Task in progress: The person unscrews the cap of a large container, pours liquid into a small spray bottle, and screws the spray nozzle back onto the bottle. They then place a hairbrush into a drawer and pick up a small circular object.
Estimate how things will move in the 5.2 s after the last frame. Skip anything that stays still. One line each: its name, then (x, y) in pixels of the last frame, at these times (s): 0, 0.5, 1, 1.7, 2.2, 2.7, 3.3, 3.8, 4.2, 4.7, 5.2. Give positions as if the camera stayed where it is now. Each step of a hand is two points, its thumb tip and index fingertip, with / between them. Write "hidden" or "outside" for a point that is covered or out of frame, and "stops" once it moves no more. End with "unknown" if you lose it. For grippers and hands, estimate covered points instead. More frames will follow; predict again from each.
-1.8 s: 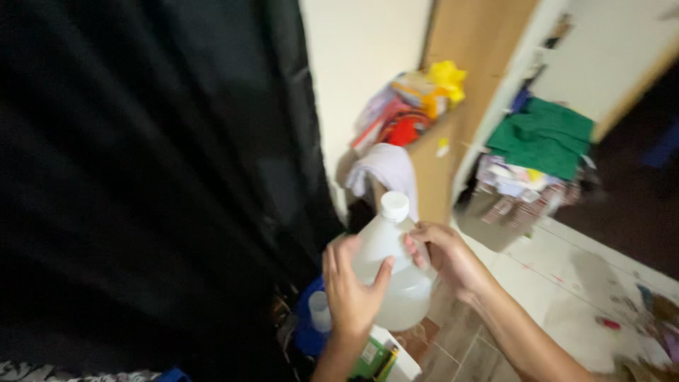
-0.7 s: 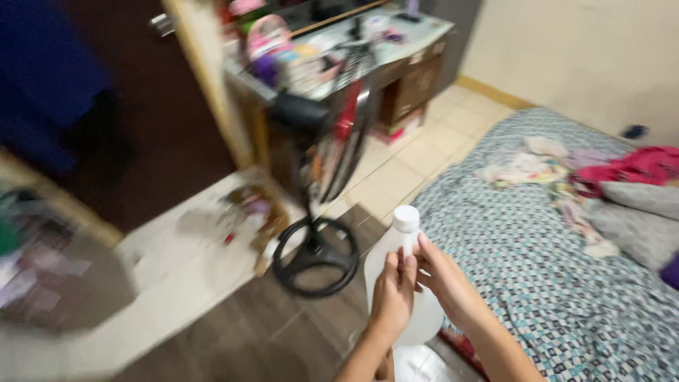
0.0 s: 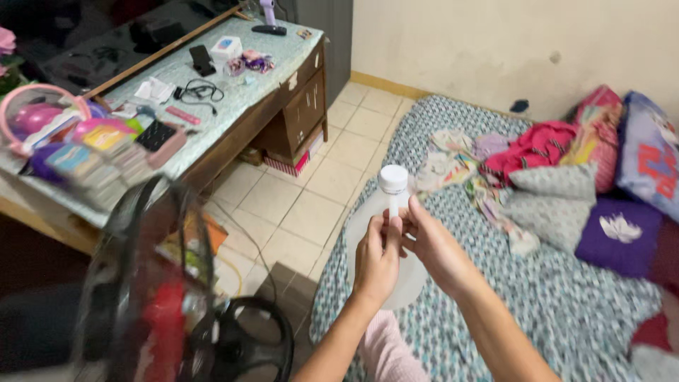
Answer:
large translucent white plastic jug: (387, 246) (336, 105) (270, 35) (240, 20) (232, 14) (234, 14) (237, 4) (243, 2) (239, 5) (248, 23) (246, 30)
white round jug cap: (394, 177) (335, 60) outside outside outside outside outside (260, 33) hidden hidden hidden
left hand: (397, 219)/(398, 222) (341, 88)/(345, 96) (275, 22)/(278, 27) (246, 13)/(239, 16) (243, 6)/(238, 10) (241, 5)/(238, 13) outside/(243, 6) (227, 2)/(226, 7) (222, 18)/(215, 24) (217, 48)/(221, 58) (226, 68)/(228, 66)
right hand: (417, 201)/(386, 217) (350, 78)/(337, 93) (275, 1)/(267, 25) (242, 4)/(238, 15) outside outside outside (261, 36)/(250, 28) (243, 9)/(243, 19) (236, 12)/(245, 17) (229, 18)/(234, 26)

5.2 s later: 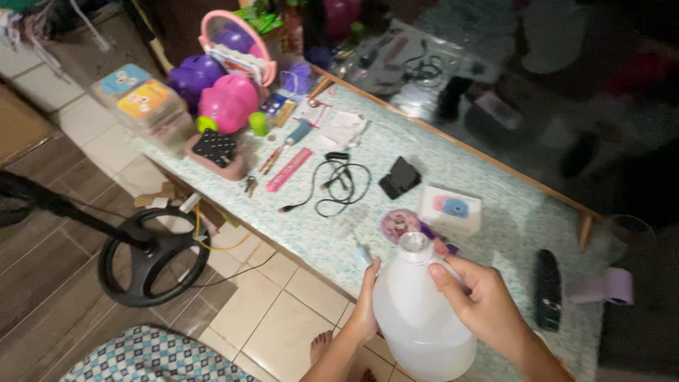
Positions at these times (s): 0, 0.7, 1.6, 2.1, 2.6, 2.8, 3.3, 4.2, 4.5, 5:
large translucent white plastic jug: (422, 310) (410, 285) (265, 252) (234, 264) (246, 257) stops
small clear plastic bottle: (335, 231) (346, 240) (229, 265) (212, 282) (216, 283) stops
left hand: (375, 261)/(409, 268) (351, 242)/(337, 223) (226, 269)/(205, 252) (201, 291)/(179, 277) (204, 295)/(182, 276) (206, 295)/(185, 276) (209, 296)/(189, 280) stops
right hand: (434, 273)/(431, 284) (424, 262)/(437, 276) (262, 245)/(267, 239) (228, 264)/(238, 256) (232, 267)/(248, 257) (231, 267)/(238, 256) (225, 272)/(236, 259) stops

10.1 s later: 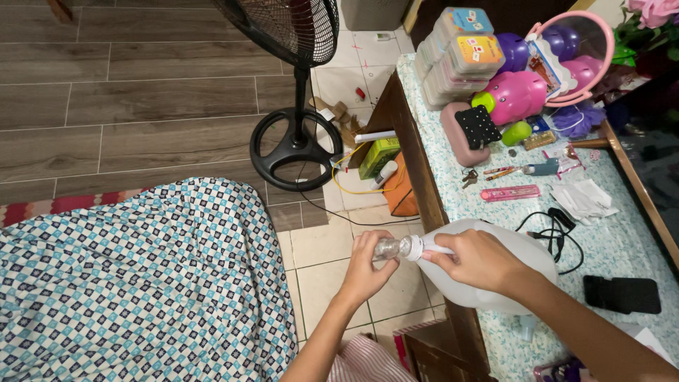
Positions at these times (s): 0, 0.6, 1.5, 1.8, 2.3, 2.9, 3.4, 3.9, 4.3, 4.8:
large translucent white plastic jug: (484, 266) (481, 268) (478, 268) (479, 267) (479, 267) (478, 270) (509, 270) (602, 283) (655, 302) outside
small clear plastic bottle: (388, 248) (387, 249) (387, 250) (387, 251) (388, 251) (387, 251) (415, 249) (471, 246) (484, 246) (499, 243)
left hand: (396, 260)/(390, 239) (394, 261)/(389, 238) (397, 263)/(390, 241) (397, 262)/(390, 241) (397, 263)/(391, 241) (396, 263)/(389, 242) (430, 263)/(424, 237) (483, 263)/(483, 235) (498, 262)/(494, 236) (513, 257)/(510, 232)
right hand: (428, 258)/(435, 252) (425, 259)/(433, 253) (426, 260)/(434, 253) (426, 260)/(431, 251) (425, 260)/(435, 254) (425, 260)/(433, 254) (463, 265)/(471, 257) (543, 271)/(539, 267) (608, 273)/(601, 285) (635, 271)/(622, 290)

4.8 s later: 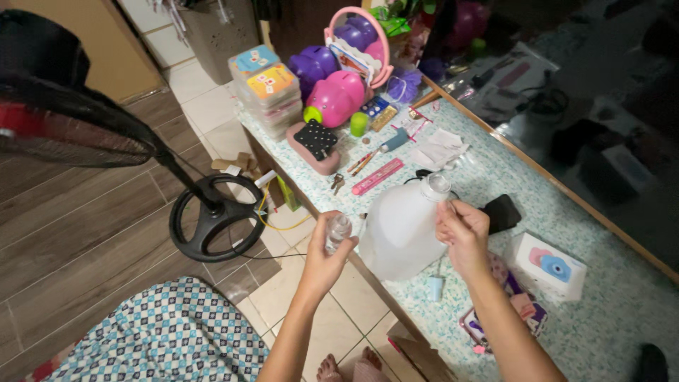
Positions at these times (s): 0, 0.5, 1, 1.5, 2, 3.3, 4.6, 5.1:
large translucent white plastic jug: (407, 227) (431, 242) (439, 237) stops
small clear plastic bottle: (337, 233) (365, 229) (421, 225) (500, 257) (547, 270) (546, 279) (388, 259) (365, 236)
light blue spray nozzle with tube: (434, 288) (434, 288) (434, 288) (511, 281) outside (560, 242) (401, 229) (375, 201)
left hand: (354, 239)/(343, 219) (385, 232)/(371, 216) (440, 228)/(420, 209) (515, 269)/(492, 237) (556, 286)/(536, 254) (558, 288)/(543, 247) (403, 258)/(411, 224) (385, 237)/(387, 188)
right hand: (444, 205)/(445, 225) (462, 235)/(452, 226) (466, 251)/(480, 222) (442, 278)/(457, 261) outside (536, 263)/(546, 247) (426, 235)/(406, 240) (373, 224)/(334, 166)

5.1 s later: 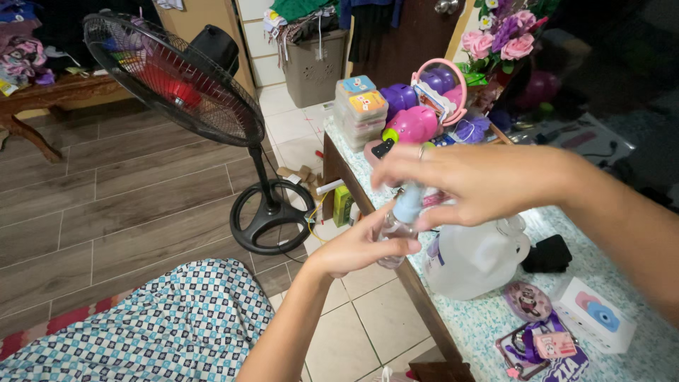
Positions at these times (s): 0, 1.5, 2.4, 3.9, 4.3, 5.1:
large translucent white plastic jug: (475, 257) (475, 257) (475, 257) (475, 257) (475, 257) (483, 243)
white round jug cap: hidden hidden hidden hidden outside (506, 212)
small clear plastic bottle: (395, 240) (367, 196) (390, 171) (413, 157) stops
light blue spray nozzle with tube: (408, 202) (376, 171) (400, 153) (420, 138) stops
left hand: (413, 248)/(422, 209) (389, 191)/(370, 187) (343, 233)/(341, 225) (532, 352)/(539, 353) (538, 360)/(545, 364) (503, 256)/(483, 208)
right hand: (403, 224)/(381, 174) (369, 192)/(374, 175) (391, 157)/(400, 150) outside outside (503, 225)/(494, 201)

